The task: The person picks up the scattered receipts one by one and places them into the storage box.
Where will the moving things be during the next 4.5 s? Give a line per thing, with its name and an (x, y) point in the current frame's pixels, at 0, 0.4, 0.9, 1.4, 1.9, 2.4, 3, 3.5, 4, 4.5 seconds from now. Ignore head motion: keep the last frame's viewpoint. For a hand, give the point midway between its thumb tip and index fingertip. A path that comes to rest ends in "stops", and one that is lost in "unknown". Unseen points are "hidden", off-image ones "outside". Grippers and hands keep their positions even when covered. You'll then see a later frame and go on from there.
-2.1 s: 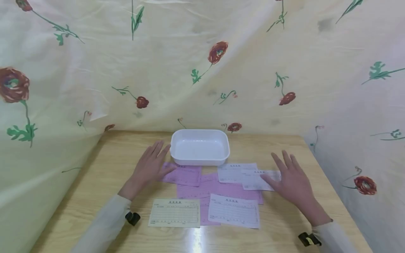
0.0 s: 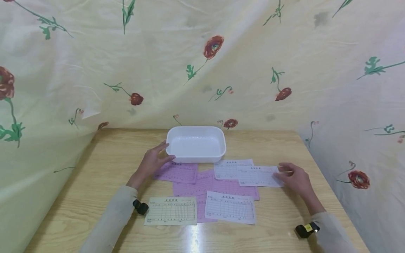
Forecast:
white paper receipt: (260, 176) (259, 177) (260, 177) (262, 173) (261, 162) (254, 147) (238, 135) (218, 131) (203, 130) (194, 138)
right hand: (284, 169) (282, 171) (283, 174) (287, 169) (287, 159) (281, 144) (264, 131) (243, 128) (227, 128) (217, 134)

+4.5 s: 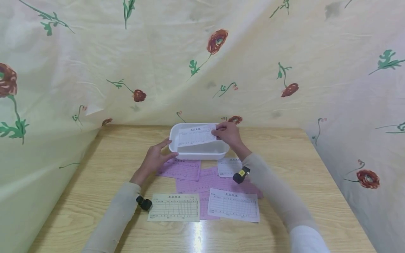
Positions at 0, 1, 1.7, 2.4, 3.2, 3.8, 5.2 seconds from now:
white paper receipt: (197, 136) (194, 144) stops
white paper receipt: (230, 167) (230, 167) (230, 167) (230, 167) (240, 167) (240, 166) (246, 167)
right hand: (221, 131) (216, 135) (236, 127) (261, 144) (264, 157) (262, 161) (272, 163)

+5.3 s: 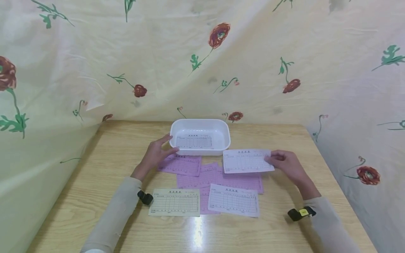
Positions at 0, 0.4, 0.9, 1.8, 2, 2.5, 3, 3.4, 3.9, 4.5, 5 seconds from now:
white paper receipt: (248, 161) (246, 150) (235, 135) (209, 128) (205, 129) (196, 133) (192, 136) (192, 140) stops
right hand: (272, 158) (270, 147) (262, 134) (233, 127) (229, 128) (219, 129) (213, 131) (214, 131) (226, 124) (247, 140) (257, 163)

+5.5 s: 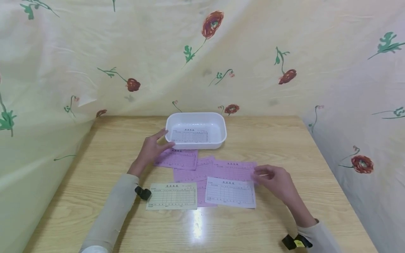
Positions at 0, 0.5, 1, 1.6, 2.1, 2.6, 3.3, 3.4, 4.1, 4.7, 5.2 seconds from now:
white paper receipt: (230, 193) (230, 193) (230, 192) (233, 190) (233, 181) (231, 169) (220, 145) (218, 142) (206, 124) (195, 123) (190, 130)
right hand: (260, 174) (260, 182) (257, 186) (259, 182) (261, 174) (259, 162) (249, 139) (247, 136) (233, 118) (220, 117) (214, 122)

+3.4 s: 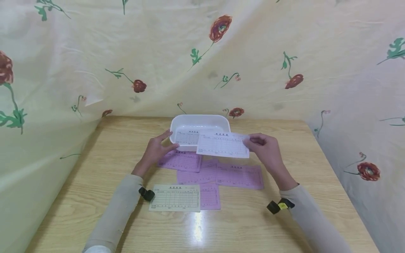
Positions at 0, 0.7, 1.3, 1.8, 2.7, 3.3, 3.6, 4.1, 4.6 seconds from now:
white paper receipt: (223, 145) (211, 127) (200, 126) (195, 132) (194, 136) stops
right hand: (252, 139) (238, 121) (225, 120) (219, 125) (219, 122) (240, 123) (254, 135) (266, 153) (268, 166)

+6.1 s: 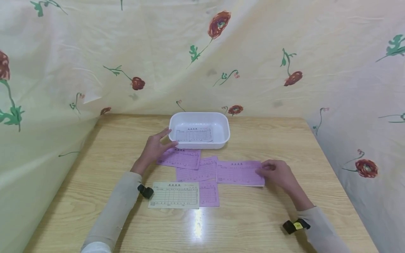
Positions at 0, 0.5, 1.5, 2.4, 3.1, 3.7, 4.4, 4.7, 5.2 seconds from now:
pink paper receipt: (240, 173) (241, 171) (245, 169) (238, 142) (215, 125) (201, 123) (194, 130) (193, 134) (195, 134)
right hand: (265, 170) (265, 167) (269, 161) (265, 137) (240, 120) (224, 118) (215, 124) (214, 124) (228, 119)

